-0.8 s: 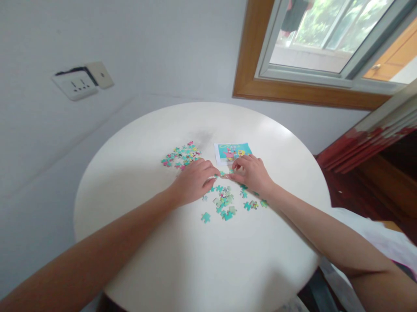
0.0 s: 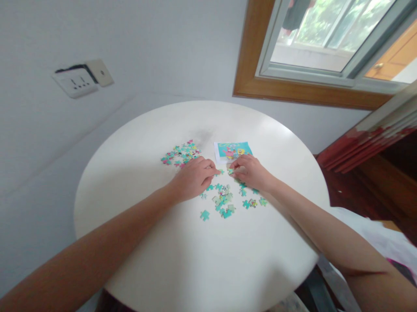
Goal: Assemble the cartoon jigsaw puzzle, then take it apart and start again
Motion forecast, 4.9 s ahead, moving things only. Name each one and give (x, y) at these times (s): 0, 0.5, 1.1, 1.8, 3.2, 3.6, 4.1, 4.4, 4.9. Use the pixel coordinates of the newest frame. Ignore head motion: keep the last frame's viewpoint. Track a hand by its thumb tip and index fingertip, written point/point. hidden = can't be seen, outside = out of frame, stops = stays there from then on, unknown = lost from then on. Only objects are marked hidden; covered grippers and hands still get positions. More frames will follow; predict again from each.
teal puzzle piece: (205, 215) (205, 215) (205, 215) (205, 215) (205, 215) (205, 215) (208, 212) (210, 212) (213, 208)
left hand: (212, 176)/(221, 175) (212, 176)/(221, 175) (213, 176)/(221, 175) (212, 177)/(221, 175) (208, 190)/(217, 189) (202, 218)/(207, 209) (207, 215)/(211, 211) (207, 212)/(213, 211) (200, 207)/(205, 204)
right hand: (232, 174)/(230, 170) (228, 175)/(224, 168) (233, 176)/(225, 176) (250, 168)/(239, 170) (249, 195)/(243, 194) (248, 196)/(243, 194) (239, 194)/(233, 191) (222, 210)/(219, 207) (213, 217)/(212, 206)

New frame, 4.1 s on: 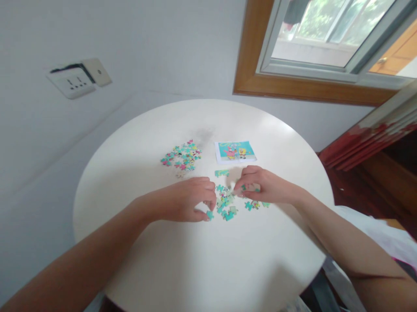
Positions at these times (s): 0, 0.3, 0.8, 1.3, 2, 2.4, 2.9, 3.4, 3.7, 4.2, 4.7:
teal puzzle piece: (210, 215) (211, 214) (214, 210) (215, 211) (229, 172) stops
left hand: (208, 217)/(212, 214) (208, 215)/(215, 213) (201, 209)/(206, 206) (203, 213)/(207, 208) (219, 182)/(228, 173) (220, 182)/(227, 175) (220, 182)/(227, 174) (221, 182)/(227, 175) (220, 182)/(228, 175) (218, 179)/(227, 172) (205, 177)/(213, 182)
right hand: (241, 195)/(234, 193) (224, 212)/(221, 209) (215, 220)/(214, 208) (218, 214)/(214, 213) (232, 168)/(229, 170) (232, 168)/(229, 168) (237, 179)/(231, 174) (237, 179)/(231, 175) (245, 173)/(233, 172) (249, 170)/(237, 170) (250, 189)/(242, 189)

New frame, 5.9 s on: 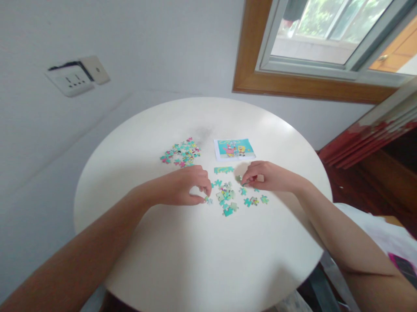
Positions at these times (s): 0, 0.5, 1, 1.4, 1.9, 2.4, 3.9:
light green puzzle piece: (264, 199) (264, 199) (264, 199) (264, 199) (264, 199) (265, 198) (237, 163)
left hand: (203, 198)/(207, 198) (208, 187)/(218, 189) (217, 193)/(231, 193) (215, 194)/(223, 198) (210, 188)/(215, 198) (209, 187)/(214, 196) (219, 181)/(232, 173)
right hand: (249, 185)/(243, 187) (249, 183)/(242, 186) (253, 173)/(244, 178) (253, 174)/(245, 179) (253, 175)/(244, 178) (271, 197)/(263, 196) (243, 162)/(240, 165)

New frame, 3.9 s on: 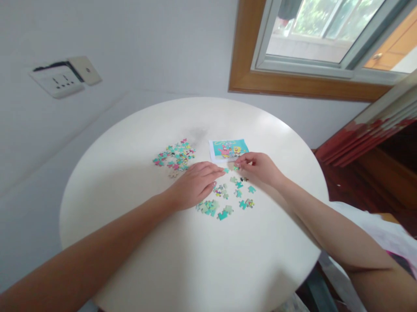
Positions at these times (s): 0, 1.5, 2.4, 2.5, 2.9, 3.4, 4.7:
light green puzzle piece: (232, 165) (234, 178) hidden hidden hidden hidden hidden
left hand: (214, 183)/(227, 175) (203, 172)/(215, 170) (201, 183)/(211, 186) (201, 182)/(211, 186) (201, 181)/(210, 183) (193, 207)/(203, 202) (187, 195)/(194, 192)
right hand: (239, 164)/(235, 166) (240, 176)/(237, 178) (243, 195)/(238, 194) (241, 197)/(237, 197) (237, 198)/(235, 197) (238, 197)/(235, 198) (242, 185)/(235, 186)

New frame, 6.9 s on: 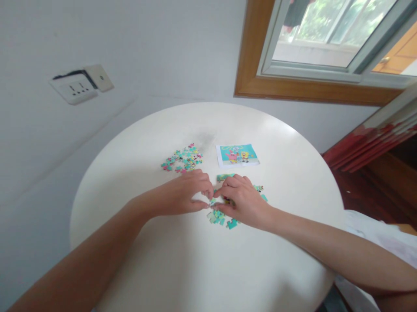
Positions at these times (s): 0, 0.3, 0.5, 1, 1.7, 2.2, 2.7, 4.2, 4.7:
pale patterned puzzle piece: (212, 204) (213, 204) (213, 205) (231, 180) (237, 175) (249, 186) hidden hidden hidden
left hand: (206, 202)/(208, 200) (202, 194)/(205, 193) (207, 189)/(210, 190) (221, 185)/(233, 179) (224, 189)/(235, 180) (224, 189)/(235, 180) (223, 185)/(235, 178) (214, 197)/(211, 197) (210, 191)/(207, 192)
right hand: (214, 209)/(215, 200) (214, 210)/(213, 201) (215, 212)/(212, 203) (235, 181)/(231, 181) (239, 174)/(239, 176) (249, 183)/(248, 184) (260, 181)/(253, 183) (265, 185)/(259, 186) (268, 191)/(261, 190)

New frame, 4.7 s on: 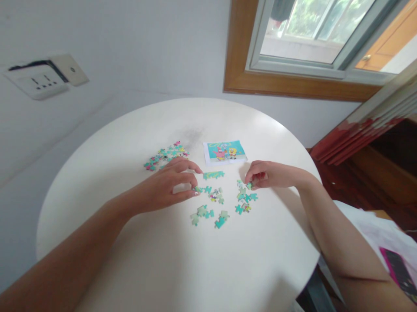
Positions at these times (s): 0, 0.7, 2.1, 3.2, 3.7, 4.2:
light green puzzle piece: (195, 193) (191, 203) (195, 202) (190, 201) (190, 201) hidden
left hand: (194, 191)/(193, 191) (193, 198)/(191, 198) (191, 201)/(194, 201) (190, 195)/(190, 199) (187, 192)/(184, 193) (217, 221)/(226, 217)
right hand: (254, 188)/(247, 187) (255, 174)/(252, 176) (259, 195)/(255, 193) (228, 193)/(228, 191) (238, 179)/(233, 184) (250, 171)/(243, 174)

